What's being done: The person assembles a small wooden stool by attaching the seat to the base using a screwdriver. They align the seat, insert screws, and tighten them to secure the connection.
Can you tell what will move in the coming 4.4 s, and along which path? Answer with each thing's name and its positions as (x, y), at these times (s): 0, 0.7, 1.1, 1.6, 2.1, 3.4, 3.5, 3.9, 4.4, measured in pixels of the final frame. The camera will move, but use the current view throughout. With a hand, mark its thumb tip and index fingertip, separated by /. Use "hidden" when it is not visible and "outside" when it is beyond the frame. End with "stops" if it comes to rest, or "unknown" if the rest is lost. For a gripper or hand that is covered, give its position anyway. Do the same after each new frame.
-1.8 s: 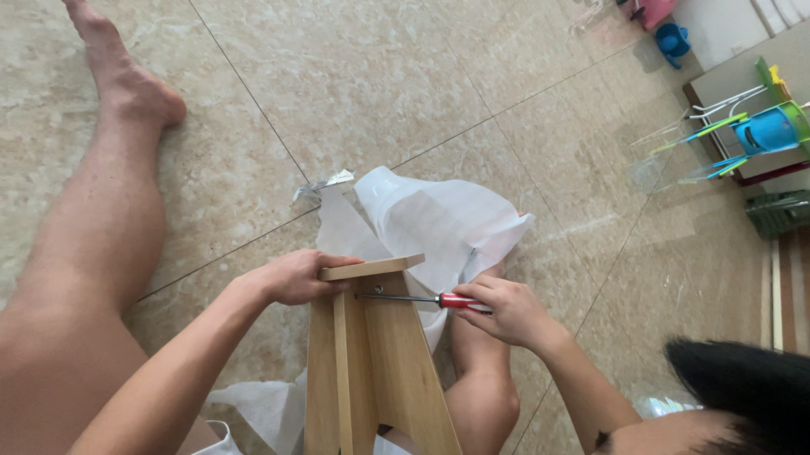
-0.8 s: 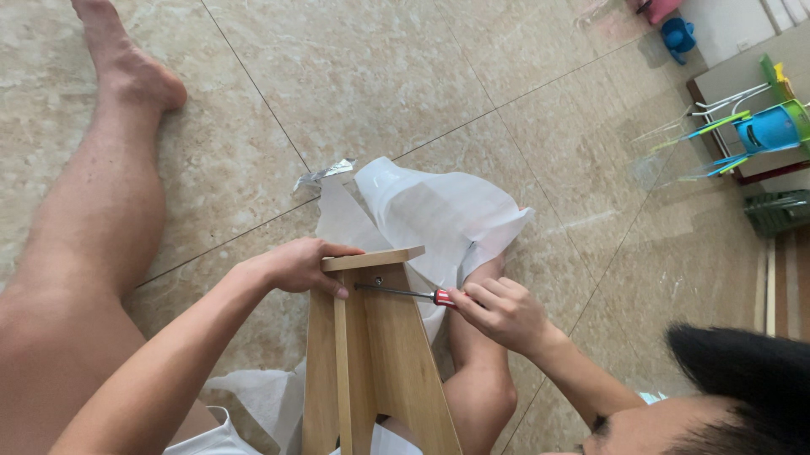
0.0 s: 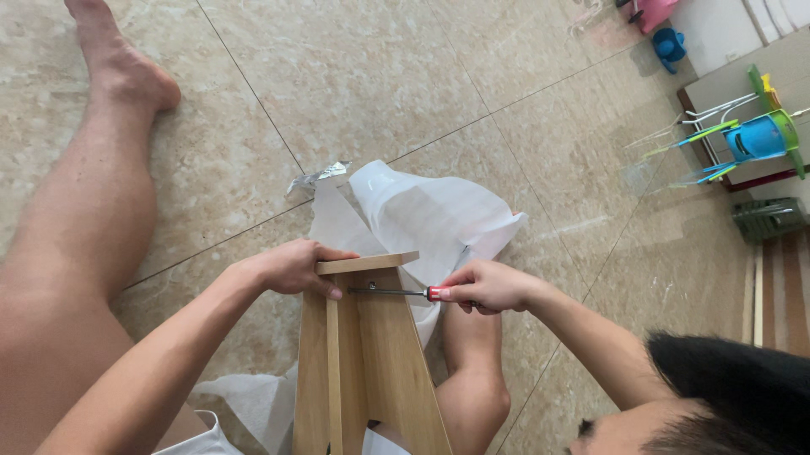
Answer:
small wooden stool: (354, 349) (354, 351) (354, 351) (355, 350) (354, 350) (357, 348) (358, 347) (336, 327) (313, 306)
red-handled screwdriver: (432, 293) (428, 292) (428, 296) (429, 294) (428, 294) (447, 357) (448, 355) (422, 338) (413, 310)
left hand: (337, 299)/(358, 258) (336, 301)/(361, 259) (337, 298)/(361, 259) (338, 298)/(362, 257) (337, 300)/(361, 258) (354, 325)/(342, 317) (350, 322)/(342, 316) (303, 283)/(304, 294) (271, 238)/(292, 258)
right hand: (440, 294)/(439, 300) (429, 301)/(445, 291) (429, 308)/(443, 291) (426, 305)/(443, 298) (424, 305)/(439, 301) (425, 373)/(437, 375) (424, 374)/(438, 374) (416, 346)/(410, 352) (413, 321)/(399, 307)

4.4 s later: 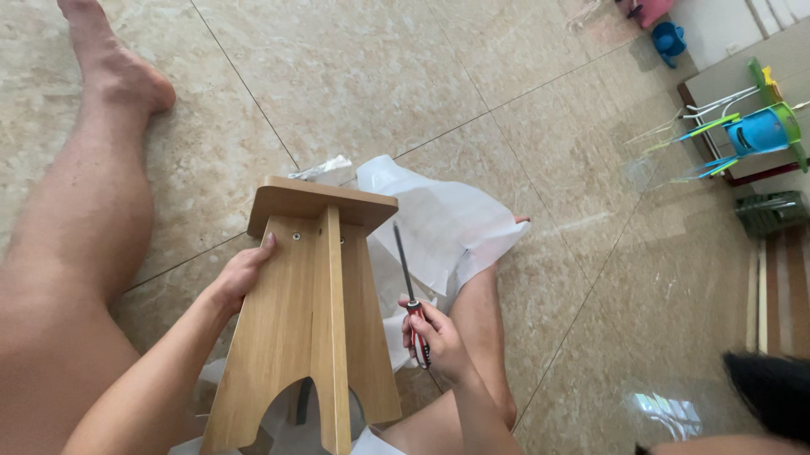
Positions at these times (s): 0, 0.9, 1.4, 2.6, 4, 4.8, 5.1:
red-handled screwdriver: (414, 307) (410, 248) (398, 231) (385, 232) (377, 222) stops
left hand: (272, 236)/(293, 256) (280, 241)/(289, 253) (271, 219)/(234, 196) (303, 204)/(305, 194) (323, 207)/(337, 199) (324, 208)/(338, 201) (322, 214)/(338, 202)
right hand: (414, 319)/(400, 305) (418, 259)/(418, 248) (412, 240)/(406, 227) (400, 237)/(396, 232) (387, 228)/(391, 209) (382, 229)/(399, 215) (384, 233)/(403, 225)

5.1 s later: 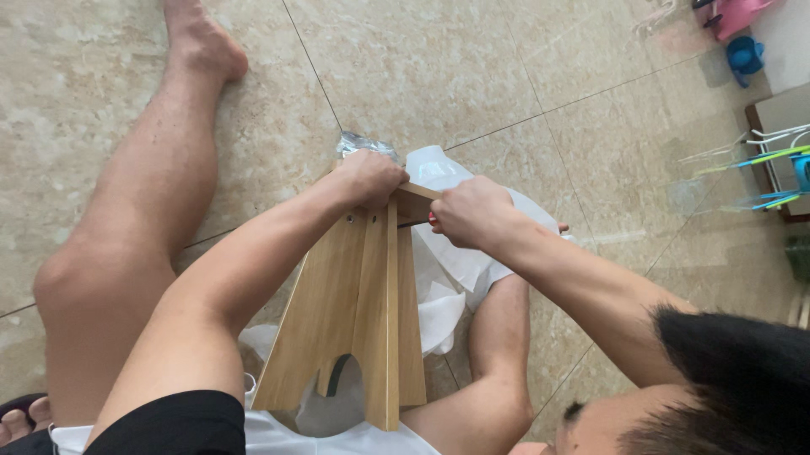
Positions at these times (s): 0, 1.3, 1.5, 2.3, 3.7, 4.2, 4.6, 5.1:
small wooden stool: (357, 286) (364, 288) (359, 296) (376, 295) (372, 293) (378, 301) (396, 299) (382, 308)
red-handled screwdriver: (432, 219) (508, 302) (472, 325) (461, 325) (474, 350) (456, 368) (528, 361) (486, 338)
left hand: (376, 199)/(394, 189) (413, 241)/(381, 220) (404, 251)/(379, 245) (394, 242)/(390, 242) (351, 201)/(355, 209) (370, 212)/(379, 213) (409, 210)/(424, 218) (389, 215)/(406, 229)
right hand: (439, 229)/(459, 222) (510, 314)/(504, 315) (477, 337)/(466, 336) (448, 336)/(440, 338) (433, 377)/(446, 371) (427, 393)/(430, 386) (479, 358)/(483, 360) (443, 353)/(461, 353)

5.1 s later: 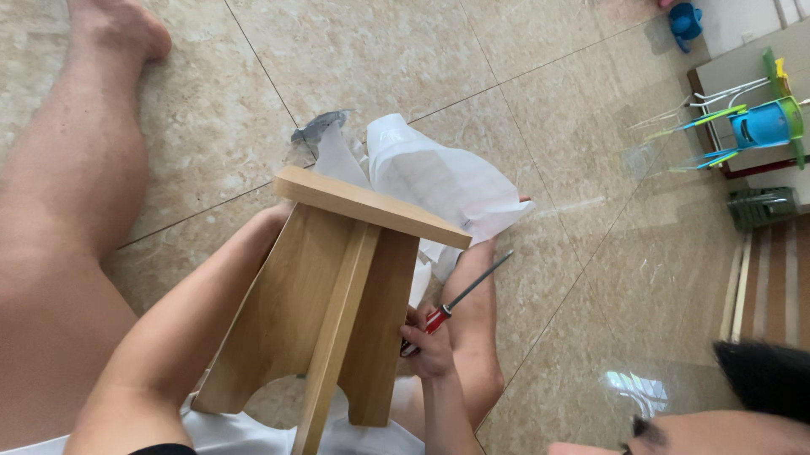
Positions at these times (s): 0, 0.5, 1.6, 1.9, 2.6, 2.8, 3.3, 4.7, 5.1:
small wooden stool: (338, 293) (336, 301) (334, 294) (337, 294) (350, 284) (363, 278) (357, 282) (314, 280) (311, 279)
red-handled screwdriver: (444, 311) (450, 326) (438, 286) (441, 281) (439, 309) (432, 317) (452, 319) (394, 338) (400, 341)
left hand: (338, 200)/(357, 212) (316, 196)/(328, 210) (335, 207)/(338, 213) (338, 207)/(339, 214) (340, 203)/(329, 192) (344, 197)/(329, 189) (335, 195)/(324, 194) (296, 188)/(307, 181) (291, 189)/(300, 179)
right hand: (403, 330)/(421, 328) (405, 335)/(423, 335) (452, 311)/(459, 288) (453, 301)/(459, 281) (446, 331)/(439, 320) (435, 340)/(425, 327) (438, 341)/(433, 334) (401, 374)/(412, 340) (405, 373)/(414, 339)

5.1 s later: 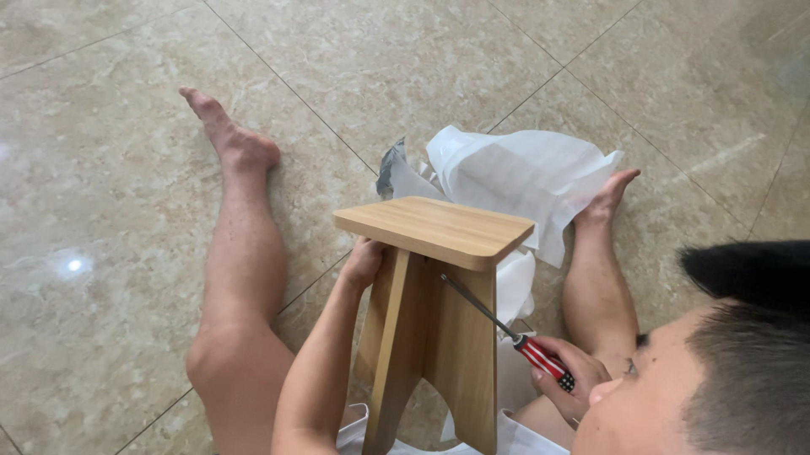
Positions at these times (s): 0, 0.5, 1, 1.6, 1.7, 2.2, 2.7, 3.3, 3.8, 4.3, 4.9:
small wooden stool: (428, 307) (424, 310) (431, 315) (431, 305) (426, 305) (409, 314) (422, 330) (437, 332) (443, 326) (443, 327) (459, 251)
red-handled screwdriver: (520, 343) (522, 297) (535, 278) (585, 296) (610, 286) (496, 294) (512, 300) stops
left hand: (389, 236)/(393, 225) (385, 237)/(392, 229) (392, 241)/(399, 233) (398, 230)/(399, 221) (390, 229)/(392, 221) (358, 254)/(363, 250) (370, 263)/(372, 261) (399, 263)/(400, 253) (425, 273)/(421, 267) (428, 272)/(422, 263) (442, 228)/(434, 191)
right hand: (535, 373)/(534, 339) (544, 319)/(539, 289) (565, 296)/(544, 271) (613, 309)/(600, 285) (616, 301)/(607, 283) (494, 303)/(503, 295) (433, 251)/(436, 212) (453, 244)/(463, 233) (458, 236)/(470, 227) (464, 239)/(475, 228) (631, 220)/(614, 190)

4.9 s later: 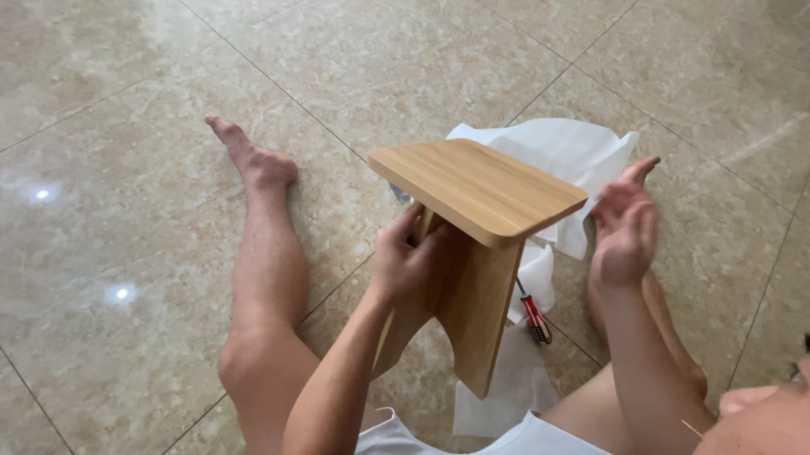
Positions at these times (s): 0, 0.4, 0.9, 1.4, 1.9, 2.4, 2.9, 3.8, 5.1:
small wooden stool: (458, 250) (457, 261) (449, 260) (439, 258) (442, 276) (449, 282) (459, 280) (487, 291) (478, 288)
red-handled screwdriver: (526, 298) (526, 298) (526, 298) (526, 298) (526, 298) (526, 298) (530, 292) (595, 292) (594, 296)
left hand: (439, 229)/(431, 195) (428, 222)/(428, 194) (421, 207)/(421, 184) (396, 214)/(397, 206) (425, 243)/(432, 241) (427, 241)/(436, 240) (447, 224)/(462, 225) (439, 212)/(453, 212) (422, 222)/(458, 229)
right hand: (631, 208)/(614, 180) (502, 251)/(499, 231) (495, 236)/(492, 222) (501, 270)/(502, 260) (466, 311)/(481, 290) (532, 282)/(525, 271) (533, 314)/(542, 307) (612, 315)/(606, 291) (616, 321)/(609, 295)

